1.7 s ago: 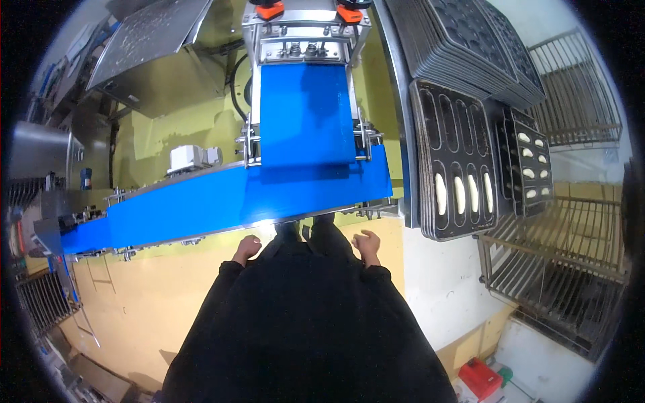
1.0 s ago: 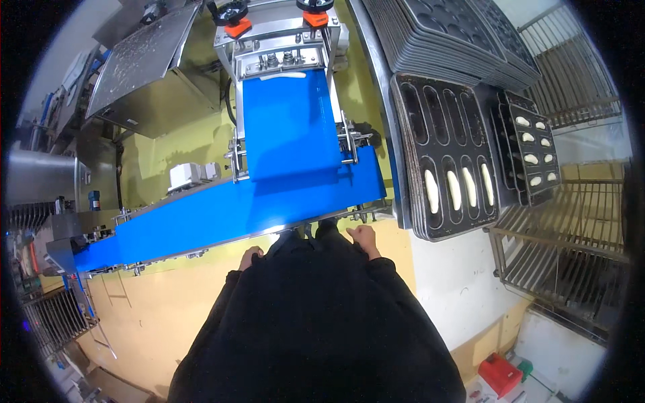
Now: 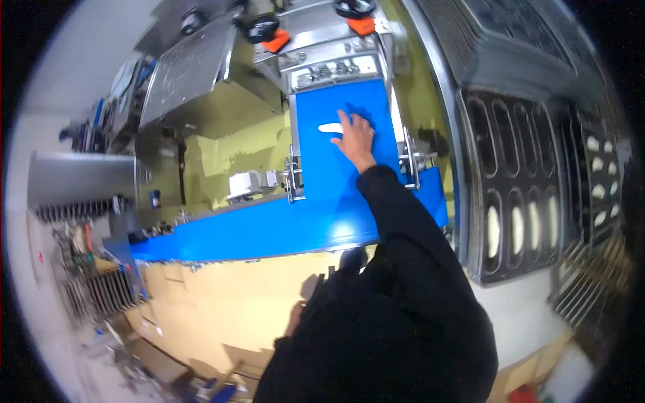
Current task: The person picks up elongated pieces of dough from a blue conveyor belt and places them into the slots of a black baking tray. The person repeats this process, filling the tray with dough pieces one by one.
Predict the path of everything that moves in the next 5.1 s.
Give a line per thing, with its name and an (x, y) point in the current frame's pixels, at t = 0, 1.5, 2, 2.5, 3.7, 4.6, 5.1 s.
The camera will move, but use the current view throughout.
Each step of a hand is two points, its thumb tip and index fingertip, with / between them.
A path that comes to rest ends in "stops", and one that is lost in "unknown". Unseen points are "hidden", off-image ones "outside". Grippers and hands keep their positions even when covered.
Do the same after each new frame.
elongated dough piece: (338, 128) (482, 140) stops
elongated dough piece: hidden hidden hidden hidden (337, 102) (444, 127) (508, 133)
left hand: (312, 306)/(311, 304) (321, 271)/(317, 266) (308, 284)/(303, 284) (308, 244)/(312, 243) (315, 257)/(317, 260) (322, 271)/(322, 277) (324, 258)/(325, 264)
right hand: (337, 139)/(340, 123) (390, 208)/(390, 209) (392, 170)/(386, 172) (386, 182)/(387, 187) (387, 208)/(385, 211) (455, 121)/(450, 114) (520, 140)/(527, 136)

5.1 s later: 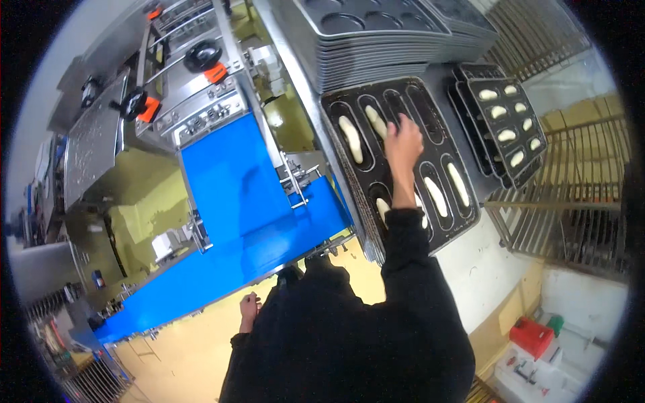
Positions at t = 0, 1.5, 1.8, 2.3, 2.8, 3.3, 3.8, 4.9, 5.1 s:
elongated dough piece: hidden (217, 168) (218, 178) (335, 178) (404, 117) stops
left hand: (253, 291)/(257, 296) (256, 306)/(249, 301) (266, 323)/(267, 320) (256, 290)/(254, 296) (257, 293)/(257, 295) (260, 290)/(259, 293) (254, 296)/(252, 294) (257, 291)/(256, 291) (257, 291)/(256, 291)
right hand: (389, 125)/(397, 118) (251, 205)/(250, 191) (220, 181)/(218, 171) (347, 172)/(333, 170) (413, 119)/(424, 113) (282, 235)/(287, 240) (306, 250)/(311, 256) (305, 247)/(310, 253) (301, 242)/(305, 247)

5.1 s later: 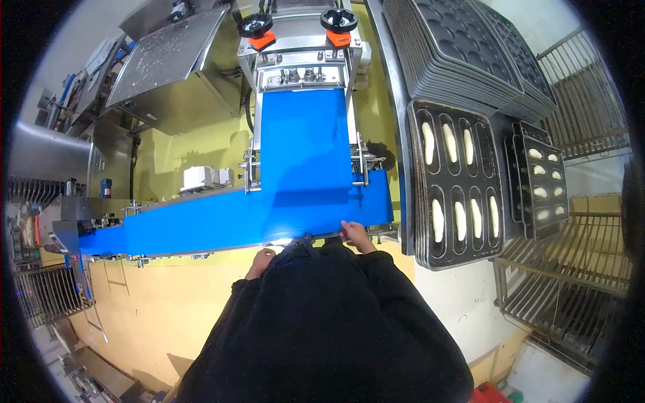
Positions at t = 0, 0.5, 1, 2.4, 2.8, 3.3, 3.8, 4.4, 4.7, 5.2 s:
black slotted baking tray: (459, 181) (459, 181) (459, 181) (459, 181) (456, 186) (460, 195) (472, 238) (524, 220) (551, 200) (550, 183)
elongated dough piece: (429, 143) (429, 143) (429, 143) (429, 143) (429, 143) (431, 154) (430, 219) (484, 225) (532, 169) (537, 154)
elongated dough piece: (450, 143) (450, 143) (450, 143) (450, 143) (450, 143) (453, 152) (451, 203) (500, 197) (543, 163) (545, 152)
elongated dough piece: (469, 146) (469, 146) (469, 146) (469, 146) (469, 146) (471, 156) (471, 195) (517, 179) (553, 163) (553, 156)
elongated dough piece: hidden (318, 107) (318, 107) (506, 137) (488, 147) (490, 157) (492, 187) (535, 163) (565, 162) (561, 157)
left hand: (276, 255)/(273, 255) (269, 261)/(267, 260) (265, 265)/(263, 266) (278, 267)/(272, 266) (297, 250)/(293, 252) (423, 209)/(413, 212) (455, 163)/(442, 160) (504, 141)/(486, 148) (553, 125)/(536, 120) (545, 116)/(532, 112)
right hand: (343, 220)/(343, 227) (340, 173)/(340, 179) (342, 172)/(338, 182) (503, 143)/(510, 141) (475, 252)/(470, 264) (470, 270)/(462, 276) (491, 303)/(485, 303) (543, 281)/(538, 283) (551, 262)/(547, 258) (553, 240)/(548, 240)

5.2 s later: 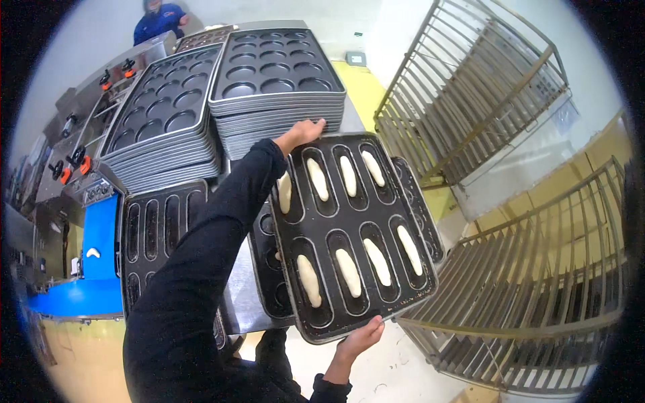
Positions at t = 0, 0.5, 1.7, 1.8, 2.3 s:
black slotted baking tray: (351, 224) (319, 228) stops
elongated dough piece: (285, 192) (272, 191) stops
elongated dough piece: (349, 175) (334, 178) stops
elongated dough piece: (374, 168) (354, 173) stops
elongated dough piece: (93, 251) (93, 251) (92, 295) (104, 299) (122, 306)
left hand: (324, 121)/(312, 129) (126, 279)/(130, 269) (137, 375)/(142, 376) (127, 357)/(130, 357) (112, 323)/(116, 320)
right hand: (380, 319)/(368, 319) (172, 327)/(166, 313) (93, 295)/(96, 296) (105, 300)/(106, 299) (128, 318)/(131, 308)

